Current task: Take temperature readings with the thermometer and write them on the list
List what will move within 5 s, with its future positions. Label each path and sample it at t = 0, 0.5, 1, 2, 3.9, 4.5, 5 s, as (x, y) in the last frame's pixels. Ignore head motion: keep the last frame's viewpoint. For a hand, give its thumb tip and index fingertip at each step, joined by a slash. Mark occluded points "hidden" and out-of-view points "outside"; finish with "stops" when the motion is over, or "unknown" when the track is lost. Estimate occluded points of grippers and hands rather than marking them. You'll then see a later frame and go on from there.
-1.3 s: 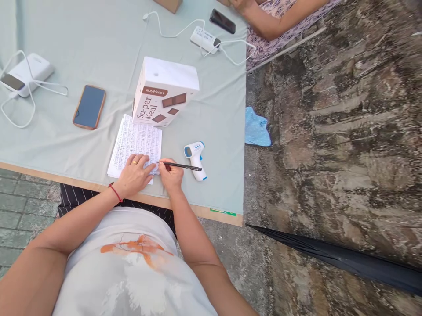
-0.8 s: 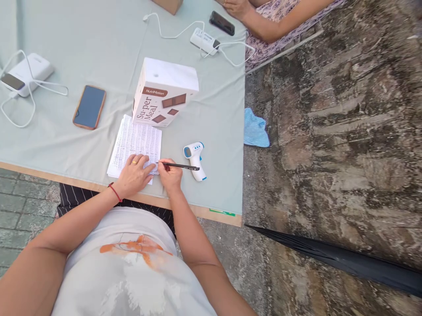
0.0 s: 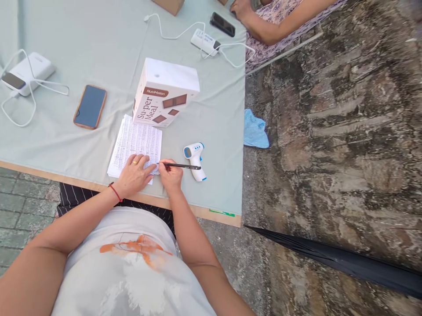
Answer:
black pen: (179, 165) (178, 166) (179, 171) (162, 154) (162, 154) (164, 148) (178, 166)
white and blue infrared thermometer: (194, 159) (194, 159) (194, 159) (188, 149) (187, 147) (191, 155) (191, 155)
left hand: (152, 174)/(154, 167) (150, 175)/(154, 167) (151, 174)/(153, 166) (144, 111)/(138, 99) unknown
right hand: (162, 164)/(158, 164) (161, 163)/(158, 164) (165, 162)/(162, 159) (182, 153)/(184, 151) (179, 154)/(187, 149) (163, 154)/(162, 147) (171, 160)/(172, 158)

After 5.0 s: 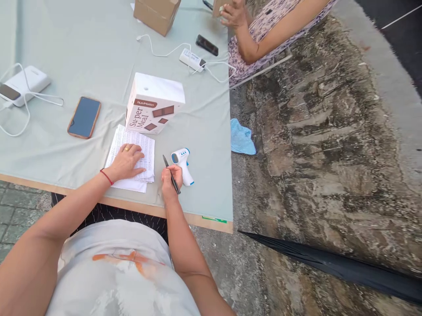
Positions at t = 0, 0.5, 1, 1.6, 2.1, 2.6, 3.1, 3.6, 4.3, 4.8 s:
black pen: (171, 175) (178, 176) (175, 177) (172, 176) (172, 177) (171, 177) (174, 177) (163, 173) (157, 184) (157, 184)
white and blue infrared thermometer: (183, 164) (183, 164) (183, 164) (183, 164) (183, 164) (183, 164) (183, 164) (183, 164) (170, 151) (152, 135)
left hand: (144, 169)/(144, 158) (144, 174)/(142, 157) (145, 179)/(143, 157) (145, 179)/(143, 158) (145, 179)/(144, 158) (145, 179)/(144, 157) (145, 179)/(144, 157) (145, 174)/(142, 157) (138, 126)/(133, 110) (135, 118)/(131, 112)
right hand: (165, 168)/(165, 167) (161, 169)/(161, 171) (159, 172)/(160, 174) (157, 173)/(158, 175) (157, 173)/(158, 175) (158, 172)/(159, 175) (159, 172)/(160, 175) (164, 168)/(159, 161) (165, 158)/(169, 149) (150, 140)/(150, 135)

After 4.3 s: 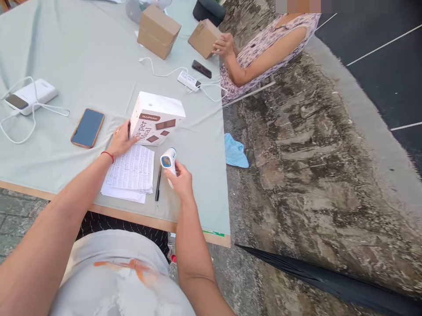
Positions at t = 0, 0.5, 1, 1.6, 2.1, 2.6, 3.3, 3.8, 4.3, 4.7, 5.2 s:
black pen: (158, 183) (158, 183) (158, 183) (158, 183) (160, 182) (169, 191) stops
white and blue infrared thermometer: (169, 163) (153, 148) (157, 150) (173, 165) (181, 177) stops
left hand: (139, 138)/(135, 123) (137, 130)/(133, 124) (139, 135)/(133, 123) (135, 136)/(130, 117) (139, 163)/(141, 154) (147, 190)/(147, 172) stops
right hand: (164, 169)/(168, 161) (151, 152)/(150, 147) (152, 151)/(157, 145) (168, 170)/(176, 164) (160, 181)/(162, 174) (164, 186)/(160, 183) (156, 186)/(155, 188) stops

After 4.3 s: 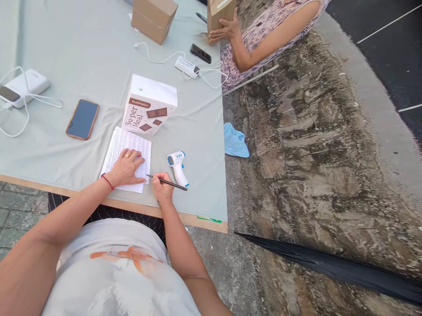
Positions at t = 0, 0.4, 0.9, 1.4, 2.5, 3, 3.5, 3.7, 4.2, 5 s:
black pen: (167, 182) (166, 182) (167, 182) (162, 177) (152, 175) stops
white and blue infrared thermometer: (177, 166) (177, 166) (177, 166) (177, 166) (162, 141) (156, 128) (159, 126) (158, 123) (159, 124) (167, 154)
right hand: (154, 177)/(154, 179) (154, 176)/(154, 179) (155, 176)/(155, 179) (159, 171)/(155, 165) (157, 147)/(157, 150) (148, 132)/(149, 134) (149, 130)/(150, 129) (148, 127)/(149, 127) (148, 126)/(149, 128) (160, 162)/(167, 155)

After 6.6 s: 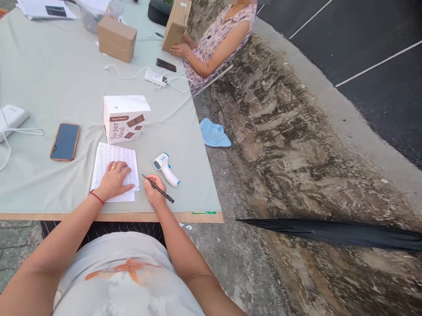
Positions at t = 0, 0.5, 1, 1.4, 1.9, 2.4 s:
black pen: (158, 189) (167, 185) (159, 189) (153, 190) stops
right hand: (146, 179)/(145, 178) (145, 178)/(141, 177) (144, 184)/(145, 186) (142, 185)/(143, 187) stops

